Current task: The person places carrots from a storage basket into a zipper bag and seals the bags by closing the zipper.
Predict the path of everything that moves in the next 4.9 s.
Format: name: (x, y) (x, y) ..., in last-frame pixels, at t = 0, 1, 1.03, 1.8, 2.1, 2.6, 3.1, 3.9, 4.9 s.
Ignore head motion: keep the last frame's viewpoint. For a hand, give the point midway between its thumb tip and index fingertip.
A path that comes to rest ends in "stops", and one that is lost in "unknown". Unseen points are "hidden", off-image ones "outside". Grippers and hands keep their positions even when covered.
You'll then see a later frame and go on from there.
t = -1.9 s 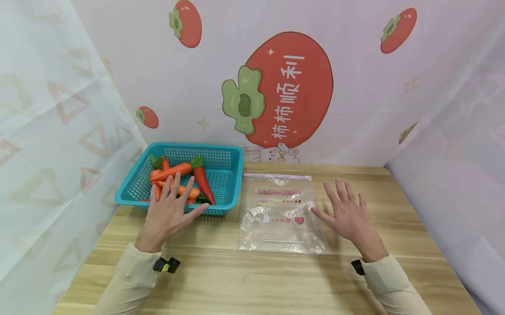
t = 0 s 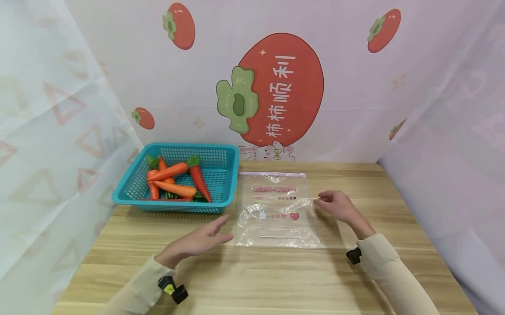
clear zipper bag with pink print: (275, 210) (279, 209) (279, 210) (292, 218) (299, 219) (302, 213) (296, 193) (285, 185) (278, 186)
left hand: (230, 224) (243, 185) (242, 185) (253, 193) (260, 197) (263, 195) (255, 180) (241, 186) (263, 155)
right hand: (317, 199) (312, 186) (312, 186) (324, 190) (330, 188) (338, 177) (341, 162) (335, 153) (326, 152)

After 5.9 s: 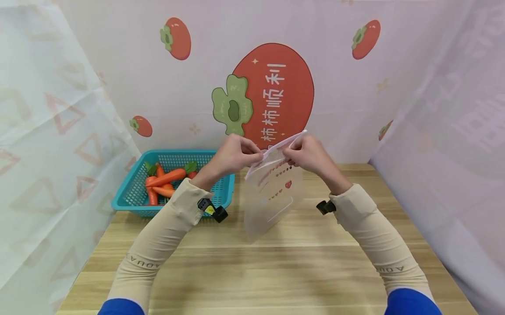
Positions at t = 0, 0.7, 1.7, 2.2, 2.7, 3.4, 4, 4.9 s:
clear zipper bag with pink print: (272, 186) (285, 167) (274, 171) (272, 171) (271, 181) (271, 174) (272, 172) (274, 179)
left hand: (264, 157) (267, 157) (249, 168) (237, 168) (251, 163) (232, 168) (244, 165) (236, 178)
right hand: (286, 156) (281, 151) (286, 145) (294, 142) (273, 161) (300, 153) (293, 156) (293, 164)

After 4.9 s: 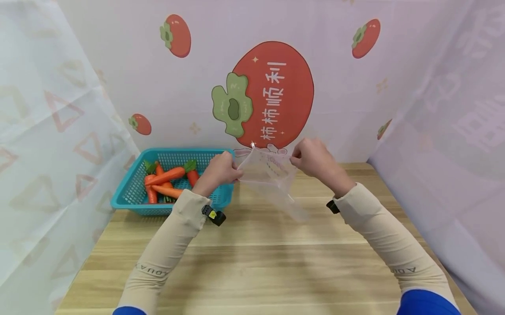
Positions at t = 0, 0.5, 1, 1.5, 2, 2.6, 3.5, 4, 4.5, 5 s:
orange carrot with green leaves: (169, 175) (169, 175) (169, 175) (169, 175) (169, 175) (171, 174) (171, 172) (172, 164) (180, 153) (197, 150)
left hand: (236, 177) (234, 171) (206, 169) (178, 166) (158, 177) (151, 181) (157, 175) (157, 167) (161, 159) (180, 153)
right hand: (294, 162) (285, 161) (285, 162) (285, 162) (287, 162) (286, 161) (285, 162) (285, 159) (282, 157) (280, 156)

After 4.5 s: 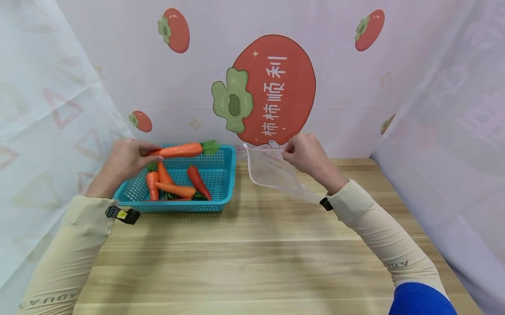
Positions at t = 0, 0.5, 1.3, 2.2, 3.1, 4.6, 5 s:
clear zipper bag with pink print: (279, 173) (278, 172) (277, 172) (276, 176) (269, 176) (274, 178) (274, 179)
orange carrot with green leaves: (180, 151) (197, 147) (235, 156) (262, 162) (267, 187) stops
left hand: (161, 156) (179, 150) (221, 158) (253, 162) (222, 160) (155, 184) (158, 187)

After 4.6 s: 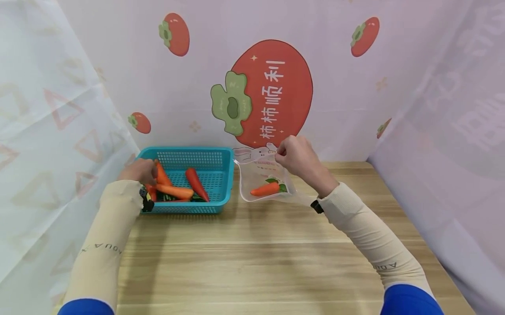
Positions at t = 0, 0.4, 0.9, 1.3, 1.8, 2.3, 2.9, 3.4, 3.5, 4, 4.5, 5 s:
light orange carrot with green leaves: (175, 192) (177, 190) (175, 189) (174, 188) (175, 184) (179, 177) (186, 167) (193, 165) (197, 166) (218, 170) (242, 177) (257, 185)
left hand: (154, 184) (156, 188) (159, 189) (161, 187) (163, 182) (165, 177) (168, 168) (176, 167) (179, 167) (203, 170) (228, 176) (248, 184)

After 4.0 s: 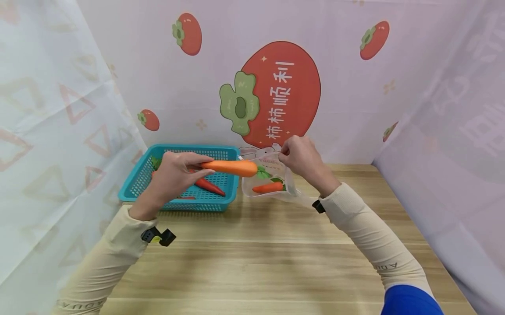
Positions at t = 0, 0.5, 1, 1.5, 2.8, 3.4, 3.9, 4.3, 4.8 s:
light orange carrot with green leaves: (230, 167) (252, 175) (265, 183) (271, 193) stops
red chili pepper: (208, 186) (208, 186) (208, 186) (208, 186) (208, 186) (208, 186) (211, 178) (213, 176) (213, 174)
left hand: (212, 168) (237, 174) (255, 183) (255, 187) (192, 164) (189, 168) (193, 174) stops

